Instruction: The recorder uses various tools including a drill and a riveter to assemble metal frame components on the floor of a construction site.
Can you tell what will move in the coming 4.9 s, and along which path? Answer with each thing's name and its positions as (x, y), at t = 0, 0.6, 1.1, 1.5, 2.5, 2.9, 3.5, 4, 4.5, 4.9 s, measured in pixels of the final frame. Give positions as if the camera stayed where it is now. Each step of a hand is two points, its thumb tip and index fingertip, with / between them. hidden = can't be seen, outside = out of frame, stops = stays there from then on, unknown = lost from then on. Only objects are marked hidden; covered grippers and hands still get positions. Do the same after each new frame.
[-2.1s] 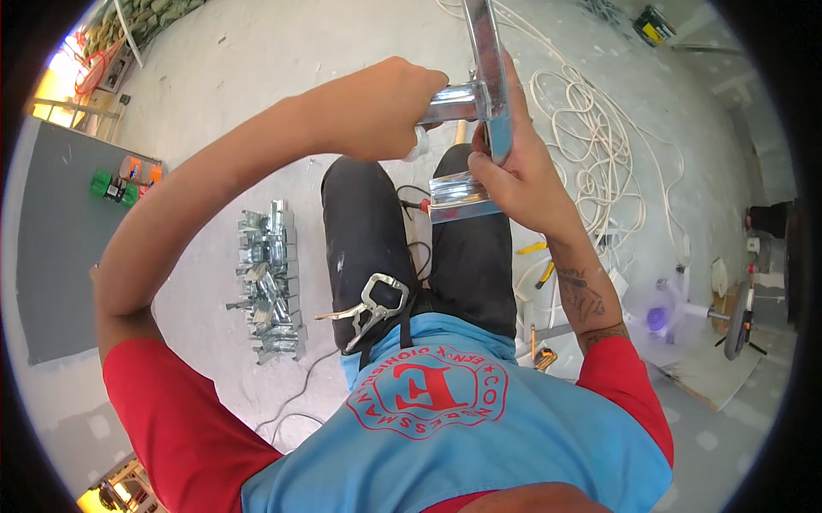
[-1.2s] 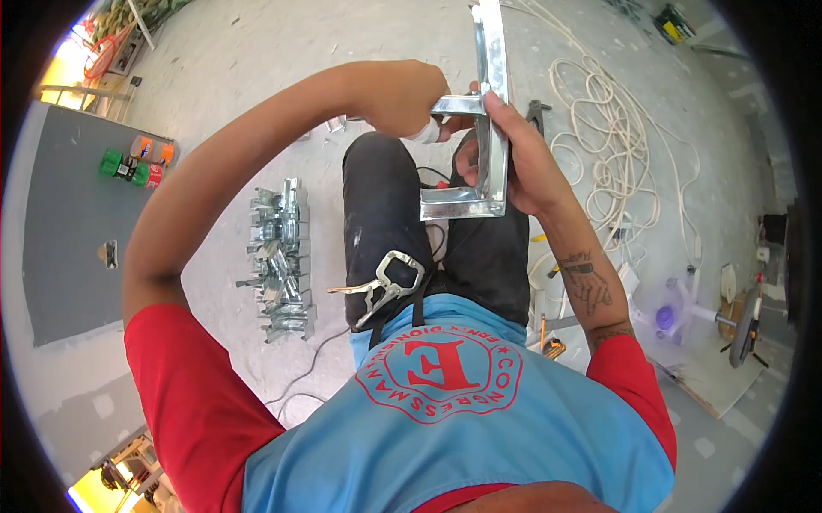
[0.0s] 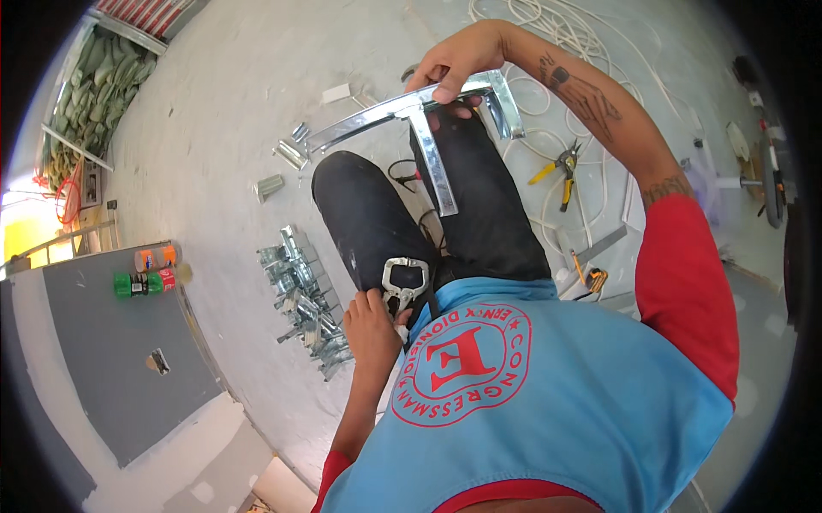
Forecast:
F-shaped galvanized metal frame: (414, 109) (414, 154) (411, 124) (400, 65) (330, 57) (304, 94) (303, 78) (307, 68) (309, 67) (303, 73)
silver locking C-clamp pliers: (402, 292) (341, 269) (325, 248) (287, 259) (307, 247) (321, 196) (302, 198) (302, 191) (310, 193) (313, 190)
left hand: (405, 311)/(379, 293) (349, 271)/(382, 268) (376, 264)/(382, 225) (360, 231)/(353, 190) (382, 197)/(352, 157) (369, 159)/(343, 132) (363, 169)/(313, 127) (356, 195)/(322, 135) (358, 196)/(328, 136) (366, 202)/(339, 151)
right hand: (442, 106)/(410, 111) (418, 134)/(422, 151) (417, 101)/(423, 124) (407, 33)/(413, 67) (349, 35)/(332, 52) (332, 77)/(297, 59) (332, 78)/(291, 41) (346, 66)/(289, 33) (353, 54)/(296, 38) (350, 60)/(294, 42)

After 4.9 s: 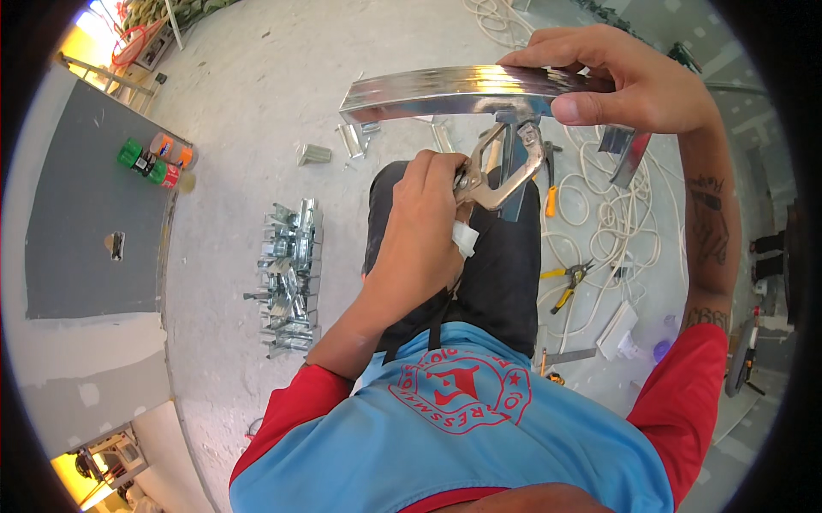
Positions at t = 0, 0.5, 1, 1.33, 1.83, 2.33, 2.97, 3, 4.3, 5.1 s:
F-shaped galvanized metal frame: (511, 95) (511, 102) (507, 100) (508, 106) (505, 111) (415, 121) (401, 201) (401, 201) (424, 204) (427, 202)
silver locking C-clamp pliers: (483, 180) (481, 184) (479, 184) (470, 187) (458, 152) (378, 133) (382, 204) (384, 203) (409, 203) (412, 202)
red corded electric drill: hidden hidden hidden hidden hidden (494, 202) (509, 219) (510, 218) (469, 191) (453, 179)
left hand: (453, 216)/(465, 163) (469, 207)/(463, 172) (471, 198)/(460, 170) (466, 178)/(439, 167) (436, 151)/(416, 153) (367, 136)/(360, 134) (369, 204)/(371, 204) (369, 203)/(371, 203) (389, 204)/(389, 205) (392, 203)/(393, 203)
right hand: (561, 118)/(511, 67) (559, 125)/(512, 75) (560, 123)/(510, 74) (563, 135)/(511, 84) (538, 127)/(510, 104) (525, 94)/(506, 98) (495, 215)/(490, 225) (497, 216)/(491, 224) (461, 196)/(475, 173) (440, 182)/(447, 158)

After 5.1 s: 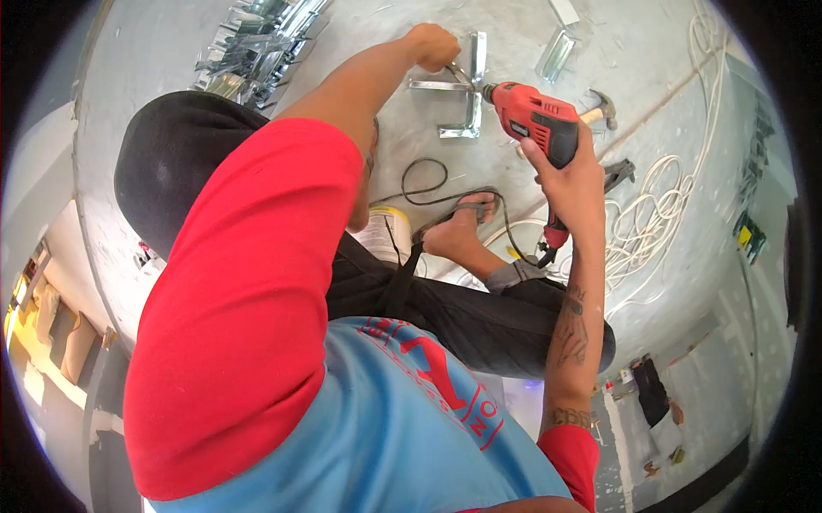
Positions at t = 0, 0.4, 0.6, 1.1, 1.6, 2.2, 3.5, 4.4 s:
silver locking C-clamp pliers: (460, 74) (460, 75) (461, 74) (462, 76) (461, 76) (463, 77) (442, 53) (447, 45)
red corded electric drill: (539, 126) (546, 119) (542, 115) (539, 109) (536, 100) (535, 103) (558, 212) (544, 206)
left hand: (435, 57)/(436, 55) (436, 57)/(436, 57) (437, 56)/(436, 56) (438, 59)/(438, 58) (437, 59)/(438, 58) (443, 73)/(447, 59) (449, 98)/(433, 79) (454, 119)/(444, 109)
right hand: (532, 139)/(565, 116) (539, 130)/(562, 122) (531, 128)/(558, 117) (531, 124)/(559, 115) (533, 121)/(558, 93) (530, 123)/(555, 92) (553, 222)/(549, 195) (536, 212)/(519, 211)

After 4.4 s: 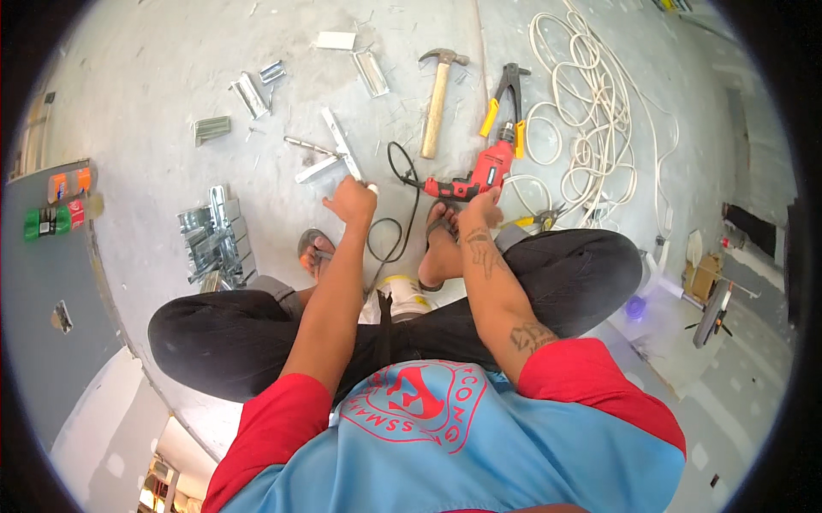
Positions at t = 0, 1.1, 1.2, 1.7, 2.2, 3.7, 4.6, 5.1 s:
black hand riveter with yellow grips: (506, 103) (544, 59) (542, 47) (360, 124) (374, 225) (353, 313) (350, 303) (367, 293)
small silver blind rivet: hidden hidden hidden hidden hidden (428, 183) (420, 169) (430, 113)
left hand: (367, 183)/(356, 183) (452, 146)/(434, 122) (460, 134)/(437, 106) (370, 156)/(357, 146) (404, 253)/(387, 260) (370, 241)/(378, 265) (369, 234)/(375, 261) (365, 227)/(363, 237)
right hand: (494, 181)/(488, 193) (533, 43)/(552, 49) (532, 27)/(548, 31) (365, 74)/(366, 105) (468, 87)/(476, 88) (455, 171)/(469, 155) (436, 166)/(440, 139) (431, 298)/(436, 288)

